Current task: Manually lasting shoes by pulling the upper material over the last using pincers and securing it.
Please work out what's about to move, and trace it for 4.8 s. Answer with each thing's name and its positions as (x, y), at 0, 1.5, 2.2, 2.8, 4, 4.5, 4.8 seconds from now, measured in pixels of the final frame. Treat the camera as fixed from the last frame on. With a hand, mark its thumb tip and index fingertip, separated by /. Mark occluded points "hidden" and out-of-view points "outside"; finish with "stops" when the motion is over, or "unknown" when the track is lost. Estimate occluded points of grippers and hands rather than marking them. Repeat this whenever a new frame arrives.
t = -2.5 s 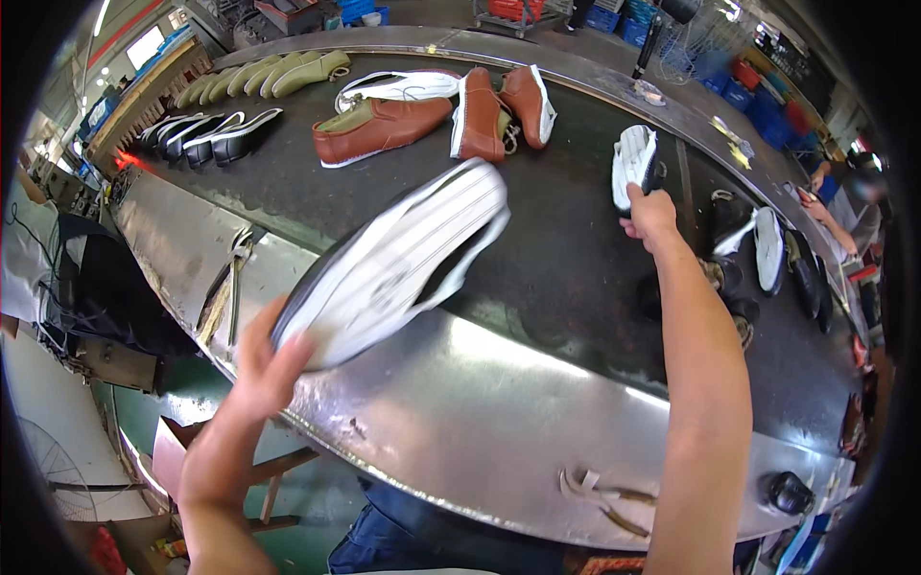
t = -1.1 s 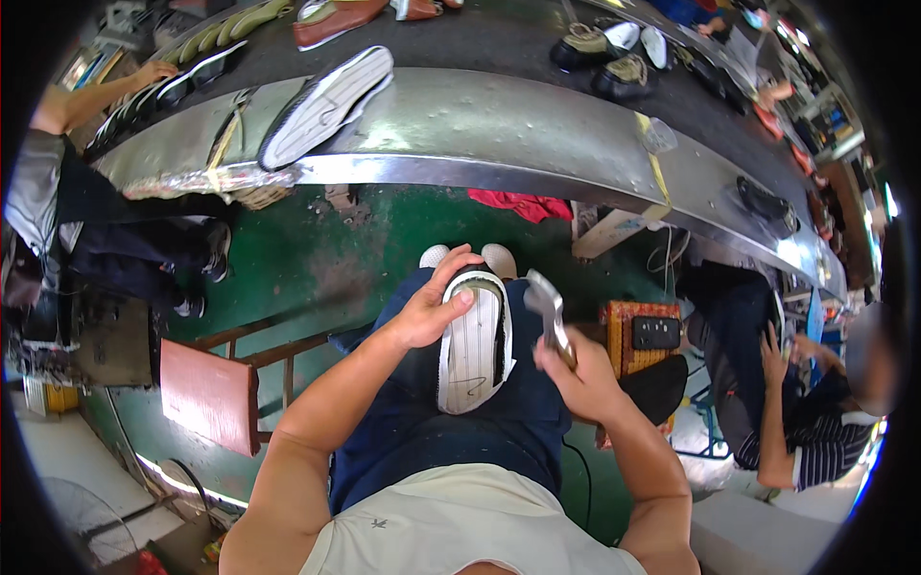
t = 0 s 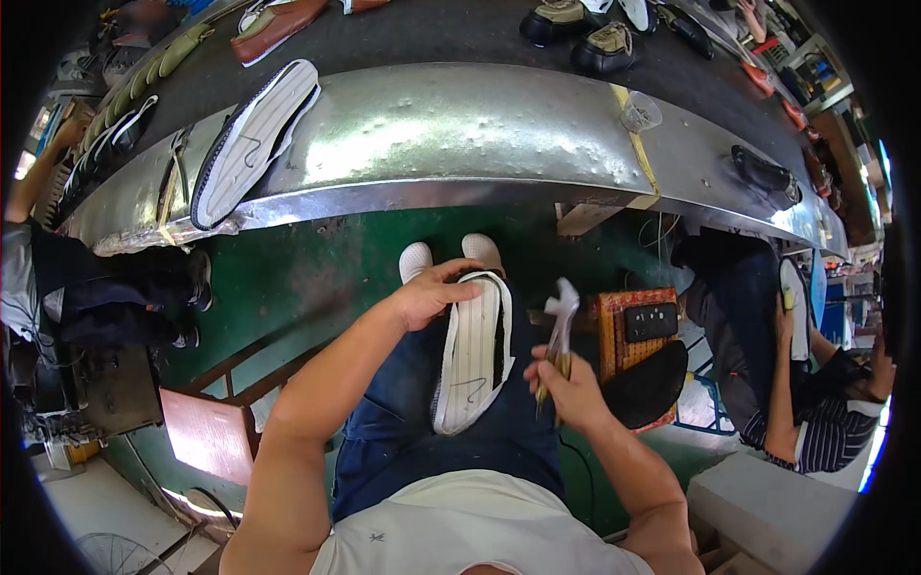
black shoe with white underside on a green last: (472, 351) (443, 369) (446, 364) (494, 368) (486, 360) (481, 364) (463, 380)
metal lasting pincers: (558, 339) (474, 344) (494, 348) (531, 409) (518, 338) (512, 371) (557, 381)
left hand: (478, 290)/(481, 265) (427, 318)/(427, 288) (420, 366)/(406, 316) (462, 415)/(453, 354) (474, 382)/(484, 347) (457, 415)/(444, 352) (464, 400)/(460, 323)
right hand: (531, 371)/(530, 351) (482, 380)/(493, 381) (474, 377)/(485, 361) (538, 434)/(539, 410) (516, 365)/(525, 354) (519, 399)/(526, 397) (548, 410)/(543, 395)

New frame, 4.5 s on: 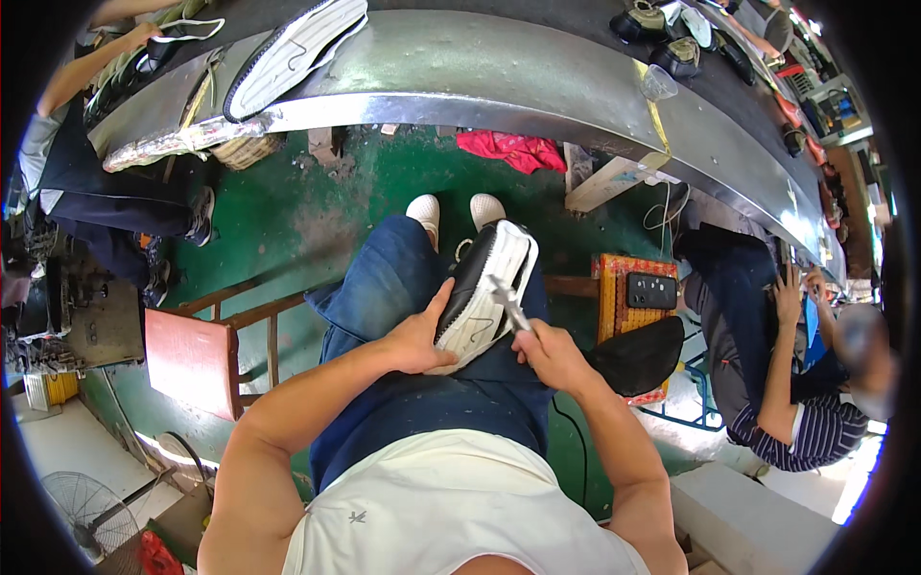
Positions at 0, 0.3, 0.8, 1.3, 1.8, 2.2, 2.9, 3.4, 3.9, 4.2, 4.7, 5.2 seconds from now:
black shoe with white underside on a green last: (485, 295) (477, 271) (484, 302) (476, 301) (477, 300) (481, 301) (475, 306) (475, 307) (479, 305) (475, 305) (531, 1) outside
metal lasting pincers: (514, 312) (557, 330) (512, 323) (492, 326) (488, 313) (499, 322) (498, 276) (484, 355) (510, 364) (497, 335) (522, 316) (533, 294)
left hand: (454, 346)/(448, 280) (475, 296)/(483, 209) (458, 305)/(461, 289) (468, 291)/(463, 263) (463, 297)/(454, 256) (467, 301)/(481, 265) (468, 302)/(447, 262) (477, 308)/(460, 267) (461, 352)/(444, 303) (458, 344)/(442, 295) (511, 4)/outside (370, 16)/outside
right hand: (519, 338)/(525, 339) (547, 356)/(541, 342) (526, 354)/(527, 323) (494, 353)/(499, 341) (482, 342)/(480, 342) (501, 342)/(487, 347) (506, 305)/(512, 309) (505, 377)/(509, 353) (519, 382)/(526, 392) (513, 358)/(515, 361) (536, 325)/(515, 341) (544, 296)/(521, 317)

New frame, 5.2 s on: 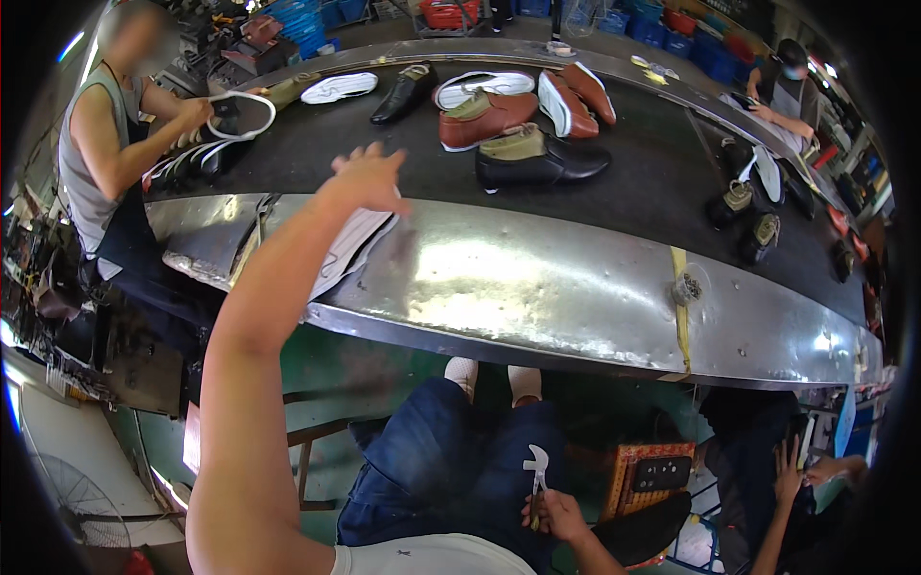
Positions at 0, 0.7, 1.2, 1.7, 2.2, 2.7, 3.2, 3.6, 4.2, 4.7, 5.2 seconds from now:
black shoe with white underside on a green last: (353, 244) (457, 493) (462, 500) (468, 496) (477, 500) (478, 499) (472, 496) (476, 492) (506, 510) (499, 525) (499, 512)
metal lasting pincers: (538, 483) (528, 504) (494, 512) (520, 518) (517, 514) (520, 508) (503, 493) (533, 479) (557, 456) (560, 496) (541, 468)
left hand: (398, 207)/(395, 163) (457, 482)/(458, 424) (454, 475)/(467, 441) (467, 467)/(483, 438) (487, 490)/(501, 445) (487, 477)/(497, 439) (474, 471)/(488, 440) (475, 465)/(488, 432) (475, 543)/(480, 496) (470, 504)/(473, 493) (428, 420)/(435, 436)
right hand: (546, 488)/(525, 500) (510, 533)/(514, 517) (480, 542)/(475, 527) (510, 547)/(507, 532) (508, 544)/(504, 531) (509, 534)/(506, 529) (514, 523)/(519, 511) (507, 512)/(512, 506) (537, 486)/(544, 474) (528, 544)/(540, 499) (512, 510)/(525, 477)

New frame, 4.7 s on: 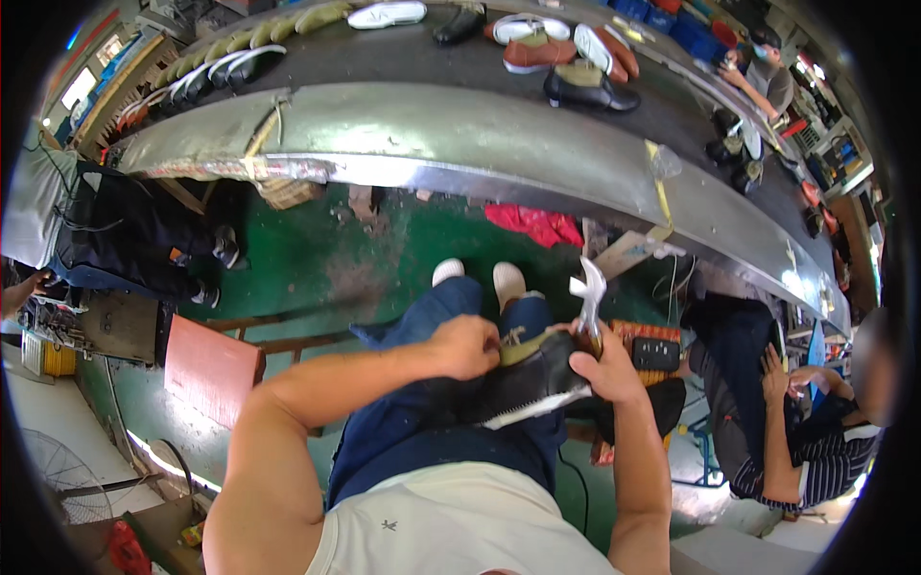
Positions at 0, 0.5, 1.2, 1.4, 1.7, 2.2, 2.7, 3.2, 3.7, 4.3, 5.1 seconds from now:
black shoe with white underside on a green last: (521, 379) (519, 362) (502, 348) (506, 351) (510, 353) (503, 342) (503, 341) (500, 343) (507, 338) (495, 356) (506, 350)
metal lasting pincers: (590, 308) (567, 285) (563, 374) (544, 387) (520, 379) (531, 363) (550, 336) (526, 335) (538, 367) (550, 376) (536, 363)
left hand: (491, 354)/(491, 346) (446, 265)/(453, 284) (484, 343)/(484, 339) (482, 377)/(486, 329) (483, 342)/(492, 334) (478, 330)/(479, 322) (492, 350)/(505, 317) (475, 358)/(462, 329) (465, 385)/(469, 317) (515, 336)/(503, 298) (501, 337)/(484, 345)
right hand: (568, 360)/(568, 325) (547, 326)/(549, 307) (542, 393)/(546, 383) (547, 414)/(551, 397) (536, 404)/(542, 391) (535, 388)/(543, 359) (543, 359)/(546, 359) (528, 359)/(533, 364) (539, 381)/(530, 389) (546, 404)/(544, 394) (544, 393)/(550, 394)

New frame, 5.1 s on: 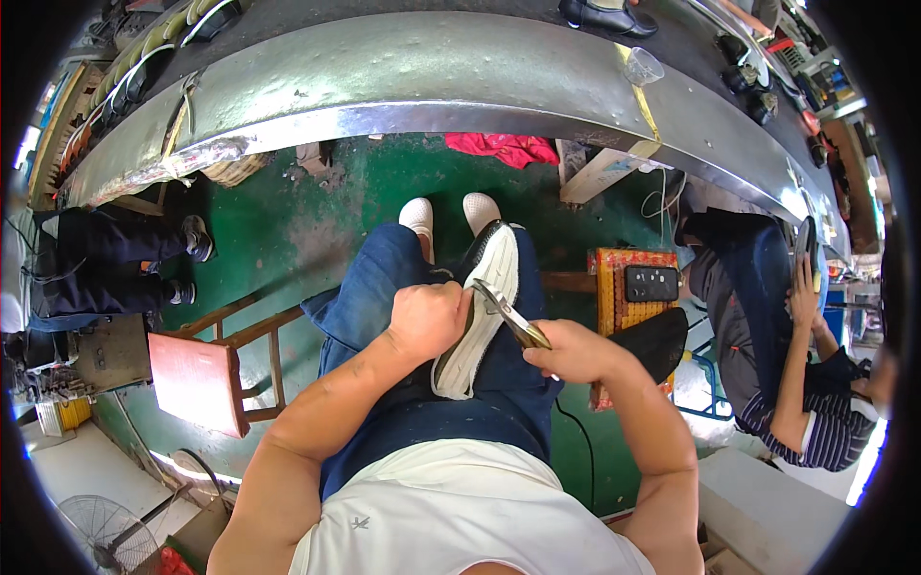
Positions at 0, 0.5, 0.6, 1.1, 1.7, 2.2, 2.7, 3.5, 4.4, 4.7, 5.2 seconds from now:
metal lasting pincers: (514, 319) (502, 319) (495, 327) (490, 344) (523, 273) (520, 342) (494, 335) (497, 363) (491, 381) (506, 376) (522, 362)
left hand: (469, 295)/(451, 307) (464, 273)/(473, 263) (469, 275)/(470, 259) (485, 280)/(481, 266) (492, 286)/(474, 273) (491, 288)/(481, 276) (491, 285)/(484, 276) (487, 298)/(468, 278) (484, 329)/(458, 269) (471, 351)/(451, 290) (465, 369)/(435, 308)
right hand: (526, 355)/(533, 354) (508, 335)/(521, 333) (498, 340)/(508, 337) (504, 342)/(491, 350) (537, 286)/(533, 303) (536, 362)/(538, 349) (514, 359)/(517, 345) (509, 378)/(515, 367) (519, 404)/(529, 396) (517, 404)/(524, 412) (531, 394)/(540, 395)

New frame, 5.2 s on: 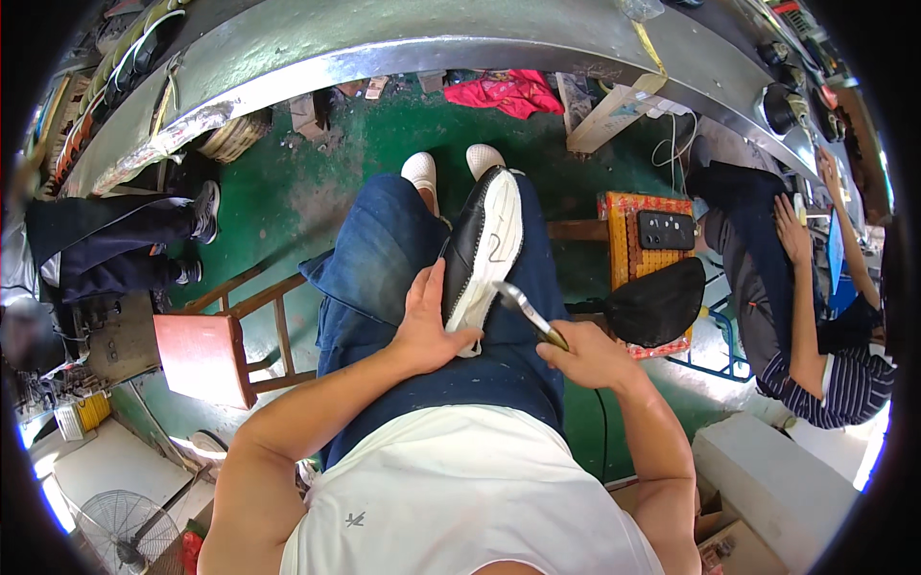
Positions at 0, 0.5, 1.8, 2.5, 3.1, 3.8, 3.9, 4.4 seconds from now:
black shoe with white underside on a green last: (482, 259) (479, 258) (466, 253) (441, 106) (437, 81) outside stops
metal lasting pincers: (534, 316) (502, 331) (558, 297) (515, 326) (515, 326) (515, 326) (515, 326) hidden
left hand: (470, 320)/(436, 256) (452, 313)/(429, 268) (443, 289)/(439, 245) (383, 104)/(466, 97) (382, 80)/(452, 73) outside outside outside
right hand: (541, 345)/(551, 347) (518, 359)/(522, 337) (549, 319)/(545, 333) (482, 215)/(482, 156) (515, 137)/(526, 99) (574, 46)/(587, 23) (578, 47)/(592, 24) (568, 52)/(580, 33)

